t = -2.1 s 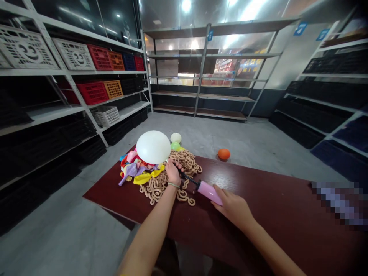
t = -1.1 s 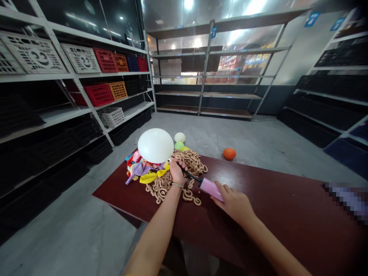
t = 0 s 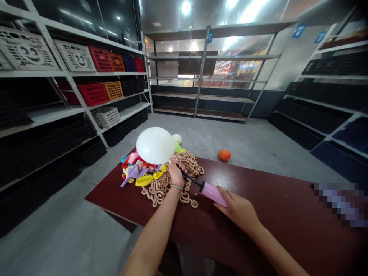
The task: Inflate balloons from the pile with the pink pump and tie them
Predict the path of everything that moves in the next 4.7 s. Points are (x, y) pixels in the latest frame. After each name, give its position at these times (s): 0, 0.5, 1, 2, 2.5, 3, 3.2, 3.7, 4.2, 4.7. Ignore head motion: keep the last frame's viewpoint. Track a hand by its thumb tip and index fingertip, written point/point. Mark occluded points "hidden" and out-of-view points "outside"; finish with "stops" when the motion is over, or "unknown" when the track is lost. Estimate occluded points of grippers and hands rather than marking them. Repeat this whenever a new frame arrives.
pink hand pump: (213, 193) (197, 185) (214, 192) (208, 190) (196, 185) (217, 198) (197, 186) (219, 197) (222, 195) (200, 186)
right hand: (218, 202)/(218, 187) (200, 194)/(203, 182) (219, 197)/(219, 185) (213, 198)/(214, 184) (199, 193)/(201, 179) (220, 205)/(222, 192) (200, 195)/(203, 183) (222, 203)/(223, 191) (226, 205)/(226, 190) (202, 195)/(205, 180)

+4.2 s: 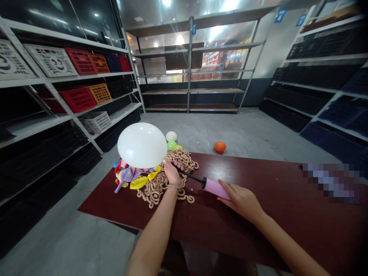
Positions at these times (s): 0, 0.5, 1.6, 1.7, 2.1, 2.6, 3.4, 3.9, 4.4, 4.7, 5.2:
white balloon: (142, 146) (141, 147) (138, 146) (138, 146) (131, 143) (141, 114) (214, 130) (225, 138) (229, 130) (214, 129) (170, 131)
pink hand pump: (216, 188) (194, 182) (213, 190) (201, 185) (201, 184) (190, 184) (196, 185) stops
left hand: (167, 157)/(172, 163) (168, 161)/(171, 165) (167, 158)/(171, 163) (167, 159)/(172, 164) (156, 156)/(164, 159) (157, 148)/(158, 157) (197, 159)/(192, 166) (200, 163)/(196, 169) (195, 159)/(196, 166) (190, 162)/(190, 164) (161, 155)/(161, 157)
right hand: (220, 196)/(220, 182) (197, 190)/(199, 175) (215, 196)/(216, 182) (204, 193)/(205, 178) (206, 194)/(206, 178) (198, 189)/(192, 177) (207, 167)/(194, 153) (205, 157)/(193, 146) (208, 155)/(195, 145) (198, 158)/(184, 146) (192, 163)/(189, 162)

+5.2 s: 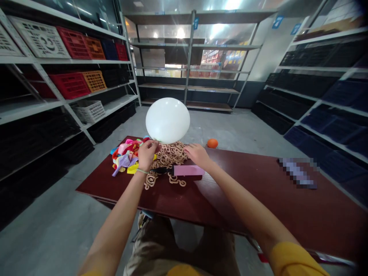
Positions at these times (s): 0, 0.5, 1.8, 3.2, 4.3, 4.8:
white balloon: (168, 120) (161, 122) (229, 159) (188, 118) (202, 131) (189, 132)
left hand: (158, 141)/(158, 144) (162, 146)/(161, 148) (193, 148)/(194, 149) (193, 143)/(193, 147) (187, 143)/(186, 146) (191, 137)/(190, 140)
right hand: (186, 151)/(183, 151) (187, 147)/(184, 147) (196, 132)/(191, 135) (203, 139)/(203, 140) (200, 139)/(202, 140) unknown

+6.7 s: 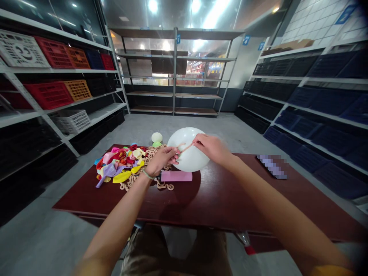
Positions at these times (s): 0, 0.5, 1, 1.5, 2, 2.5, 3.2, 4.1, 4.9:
white balloon: (189, 149) (198, 151) (207, 157) (190, 149) (189, 148) (189, 147) (182, 149) (177, 141) (185, 149)
left hand: (180, 148)/(179, 154) (184, 153)/(185, 159) (182, 148)/(184, 158) (179, 149)/(180, 159) (179, 148)/(179, 151) (180, 148)/(179, 149) (180, 149)/(177, 150) (173, 149)/(171, 149) (175, 148)/(173, 150)
right hand: (195, 142)/(194, 146) (184, 141)/(186, 144) (182, 136)/(179, 135) (179, 147)/(178, 148) (185, 144)/(183, 145) (187, 147)/(186, 149) (180, 147)/(180, 149) (176, 148)/(176, 149) (185, 148)/(182, 150)

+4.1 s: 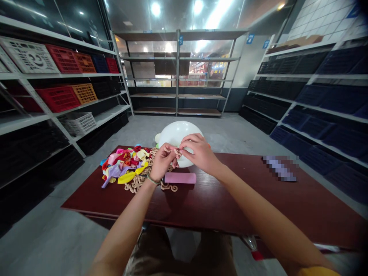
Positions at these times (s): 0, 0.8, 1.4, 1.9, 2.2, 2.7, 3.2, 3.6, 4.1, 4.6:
white balloon: (182, 143) (190, 150) (191, 151) (189, 148) (182, 119) (191, 112) (180, 90) (167, 134) stops
left hand: (177, 150)/(175, 150) (179, 150)/(177, 152) (178, 149)/(177, 154) (180, 148)/(177, 151) (179, 148)/(177, 150) (192, 146)/(191, 146) (171, 143)/(171, 139) (146, 157)/(147, 153) (132, 165)/(135, 162) (137, 168)/(139, 167)
right hand: (180, 149)/(180, 151) (189, 149)/(186, 151) (187, 149)/(187, 151) (194, 149)/(192, 150) (201, 146)/(212, 128) (197, 136)/(222, 116) (196, 140)/(197, 128) (167, 153)/(163, 152) (144, 163)/(138, 164) (151, 160)/(144, 160)

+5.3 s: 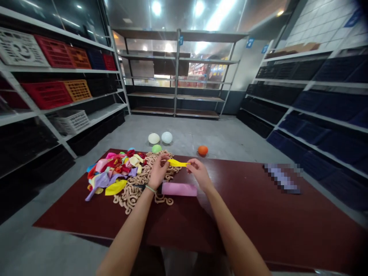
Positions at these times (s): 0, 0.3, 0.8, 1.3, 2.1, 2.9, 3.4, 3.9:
pink hand pump: (178, 189) (178, 189) (178, 189) (174, 186) (179, 178) (177, 176) (177, 175) (180, 177)
yellow balloon: (177, 163) (187, 173) (162, 163) (140, 161) (135, 163) (144, 162) (130, 158) hidden
left hand: (169, 162)/(169, 157) (176, 170)/(178, 172) (168, 164)/(170, 161) (147, 160)/(148, 155) (141, 158)/(142, 152) (151, 157)/(156, 156) (142, 154)/(146, 157) unknown
right hand: (186, 164)/(187, 164) (186, 168)/(186, 168) (176, 175)/(172, 172) (178, 192)/(174, 181) (182, 183)/(178, 169) (182, 183)/(179, 169) (181, 182)/(180, 168) (185, 183)/(184, 172)

